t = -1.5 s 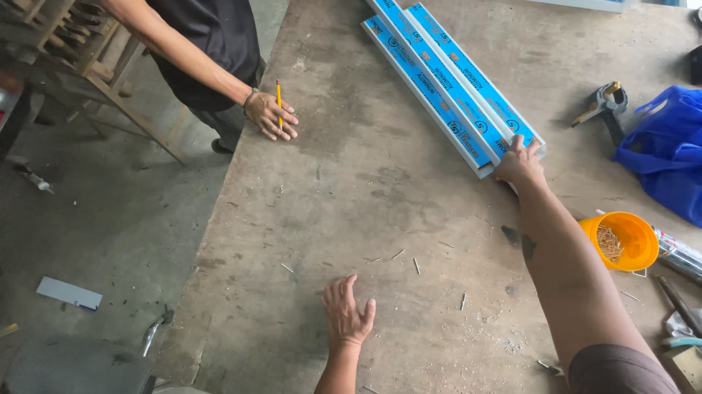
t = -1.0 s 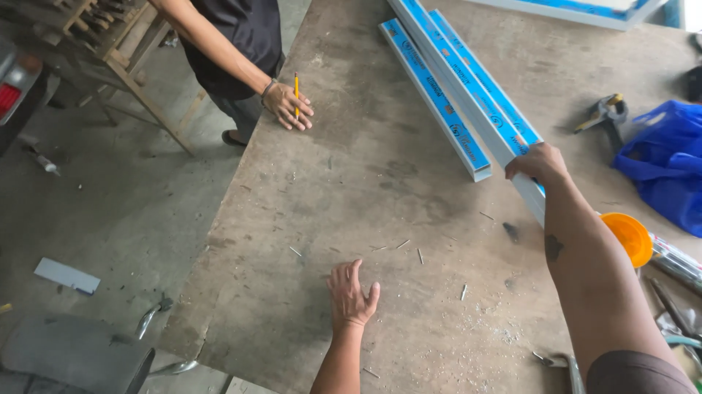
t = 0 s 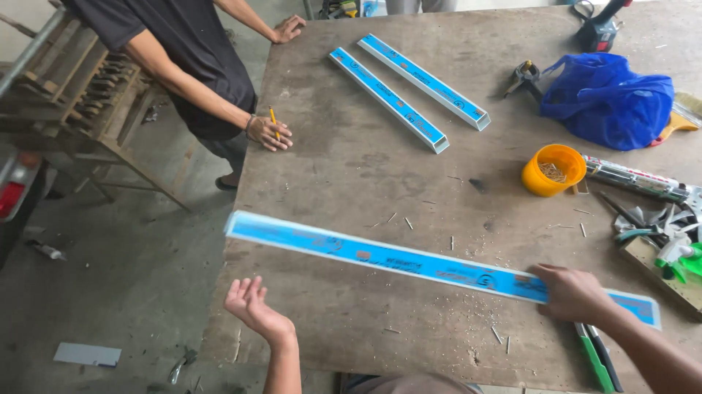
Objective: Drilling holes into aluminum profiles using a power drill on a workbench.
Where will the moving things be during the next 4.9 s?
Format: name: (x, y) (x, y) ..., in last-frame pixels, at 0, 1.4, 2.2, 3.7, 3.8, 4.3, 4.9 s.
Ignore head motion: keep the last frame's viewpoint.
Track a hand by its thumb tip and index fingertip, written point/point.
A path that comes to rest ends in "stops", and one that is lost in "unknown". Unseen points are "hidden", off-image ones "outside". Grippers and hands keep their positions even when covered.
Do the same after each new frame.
long aluminum profile with blue film: (433, 268) (361, 271) (382, 219) (352, 293) (350, 294) (334, 304) (346, 297)
long aluminum profile with blue film: hidden hidden (381, 231) (369, 222) (366, 222) (366, 222) (401, 203)
left hand: (248, 294)/(238, 285) (336, 283)/(342, 257) (360, 235)/(358, 214) (333, 311)/(331, 284) (331, 313)/(329, 284) (322, 320)/(325, 291) (322, 314)/(328, 287)
right hand: (544, 307)/(526, 276) (450, 267)/(435, 254) (465, 221)/(451, 204) (430, 259)/(425, 225) (424, 231)/(421, 195) (419, 222)/(413, 207) (444, 221)/(441, 201)

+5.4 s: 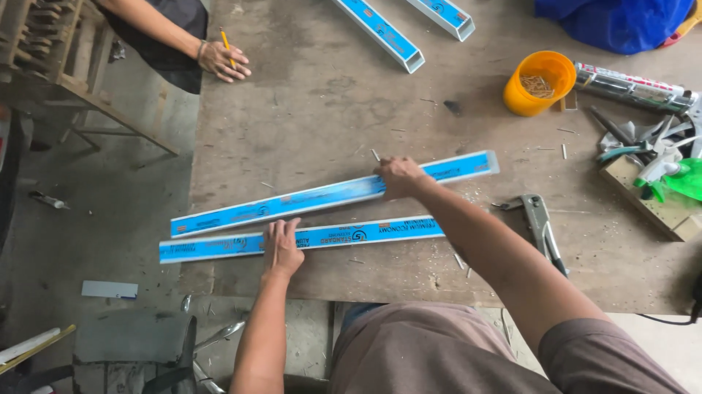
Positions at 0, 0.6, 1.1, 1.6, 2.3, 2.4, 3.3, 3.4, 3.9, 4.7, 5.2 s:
long aluminum profile with blue film: (320, 238) (335, 233) (323, 223) (323, 226) (306, 229) (313, 224) (319, 238) (317, 240) (316, 237) (313, 238) (310, 241)
long aluminum profile with blue film: (338, 195) (333, 203) (323, 204) (321, 205) (304, 207) (309, 205) (317, 215) (314, 217) (314, 215) (310, 216) (307, 219)
left hand: (290, 247)/(299, 220) (355, 248)/(365, 205) (348, 235)/(362, 194) (347, 235)/(358, 192) (371, 227)/(367, 199) (421, 228)/(416, 194) (430, 248)/(449, 225) (426, 252)/(440, 220) (438, 244)/(434, 210) stops
right hand: (377, 199)/(379, 177) (436, 245)/(416, 190) (423, 227)/(418, 178) (404, 88)/(410, 60) (520, 243)/(549, 198) (511, 245)/(550, 203) (689, 250)/outside outside (448, 226)/(455, 231) (484, 205)/(492, 210) (450, 252)/(459, 252)

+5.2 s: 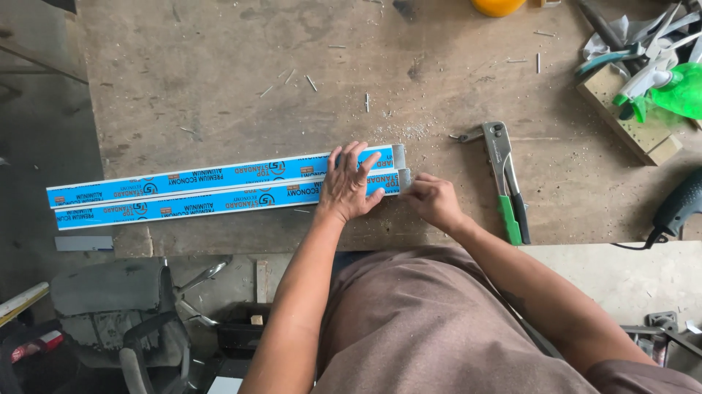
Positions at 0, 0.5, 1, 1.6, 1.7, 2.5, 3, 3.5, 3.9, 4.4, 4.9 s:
long aluminum profile with blue film: (236, 201) (238, 204) (233, 202) (234, 202) (234, 202) (300, 190) (310, 186) (309, 187) (308, 188) (294, 195) (255, 201)
long aluminum profile with blue film: (228, 176) (230, 180) (225, 178) (228, 177) (228, 177) (289, 169) (308, 163) (308, 163) (308, 164) (275, 174) (242, 178)
left hand: (381, 191)/(379, 155) (377, 182)/(372, 153) (336, 220)/(353, 221) (294, 226)/(301, 217) (291, 230)/(299, 222) (326, 161)/(312, 148) stops
right hand: (401, 197)/(411, 197) (623, 150)/(679, 135) (375, 185)/(375, 144) (453, 91)/(456, 81) (496, 82)/(497, 81) (483, 163)/(509, 138) stops

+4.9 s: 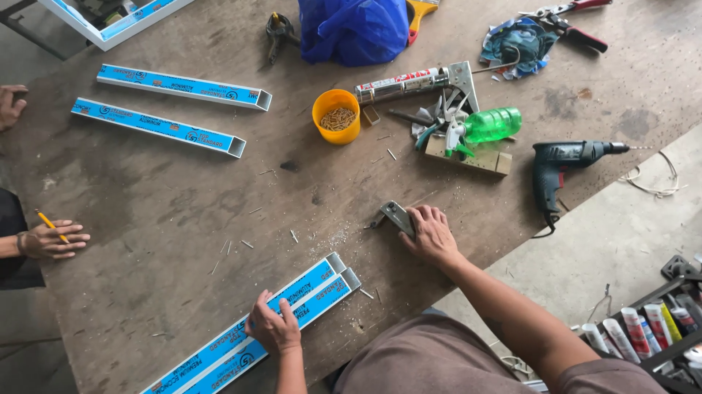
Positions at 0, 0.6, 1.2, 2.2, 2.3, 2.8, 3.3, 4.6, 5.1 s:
long aluminum profile with blue film: (236, 364) (215, 379) (206, 386) (216, 366) (211, 371) (208, 384) (196, 384) (191, 379) (188, 379)
long aluminum profile with blue film: (219, 349) (201, 358) (194, 362) (204, 346) (199, 353) (200, 361) (191, 364) (187, 358) (183, 360)
dark teal corded power drill: (567, 156) (567, 156) (567, 156) (595, 150) (604, 156) (562, 244) (493, 390) (380, 355) (376, 353)
left hand: (280, 300)/(269, 293) (283, 296)/(269, 286) (283, 294)/(270, 286) (334, 289)/(316, 266) (334, 290)/(316, 268) (341, 303)/(322, 275) (332, 316)/(310, 282) (344, 319)/(319, 283) (343, 318)/(318, 282)
right hand: (400, 234)/(406, 210) (403, 233)/(412, 212) (404, 231)/(415, 210) (561, 166)/(618, 149) (570, 169)/(607, 163) unknown

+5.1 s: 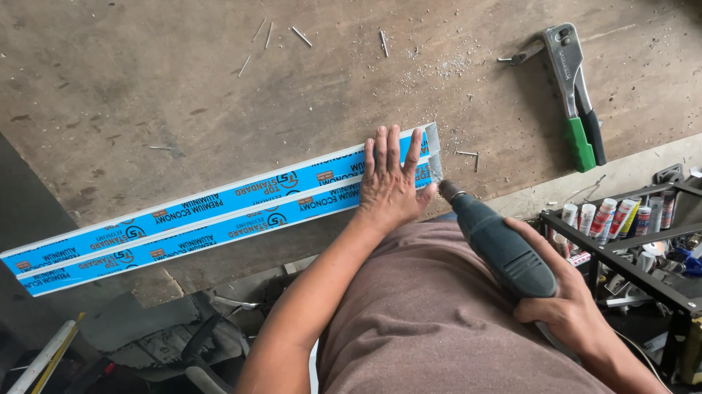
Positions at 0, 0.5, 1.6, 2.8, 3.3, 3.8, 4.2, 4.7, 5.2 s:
long aluminum profile with blue film: (241, 228) (240, 228) (238, 223) (234, 220) stops
dark teal corded power drill: (502, 245) (516, 259) (496, 266) (482, 257) (492, 256) (488, 257) (471, 240) (502, 257) (496, 259)
left hand: (439, 185)/(417, 132) (421, 193)/(406, 140) (430, 186)/(401, 132) (427, 185)/(401, 130) (425, 185)/(400, 129) (425, 186)/(401, 130) (424, 182)/(402, 130) (426, 182)/(398, 128) (425, 174)/(402, 126)
right hand: (526, 318)/(503, 224) (536, 334)/(518, 236) (505, 325)/(494, 244) (461, 311)/(476, 217) (480, 303)/(481, 215) (476, 310)/(476, 215) (470, 299)/(465, 202) (495, 319)/(498, 220) (490, 320)/(493, 221)

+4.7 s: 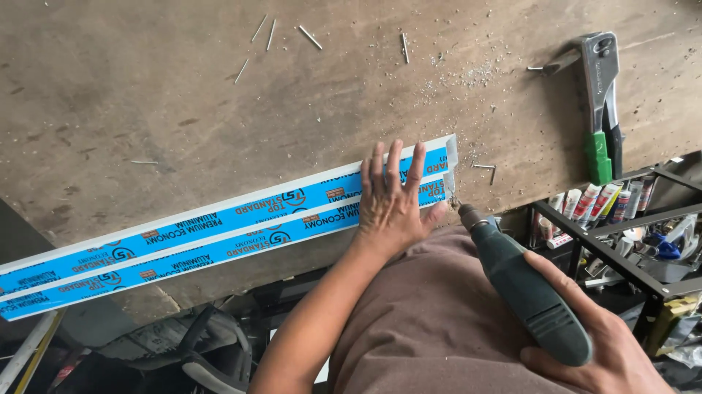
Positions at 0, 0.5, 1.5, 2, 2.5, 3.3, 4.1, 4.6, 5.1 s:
dark teal corded power drill: (528, 290) (521, 290) (517, 288) (512, 284) (506, 281) (493, 264) (545, 276) (533, 272) (530, 275)
left hand: (447, 204)/(420, 147) (444, 192)/(422, 141) (443, 186)/(424, 140) (434, 195)/(423, 139) (427, 198)/(423, 140) (432, 199)/(423, 141) (449, 178)/(428, 125) stops
right hand: (523, 360)/(526, 253) (516, 358)/(519, 252) (514, 355)/(518, 247) (499, 344)/(508, 240) (509, 336)/(497, 233) (497, 330)/(489, 225) (538, 344)/(537, 238) (529, 341)/(528, 231) (525, 342)/(526, 234)

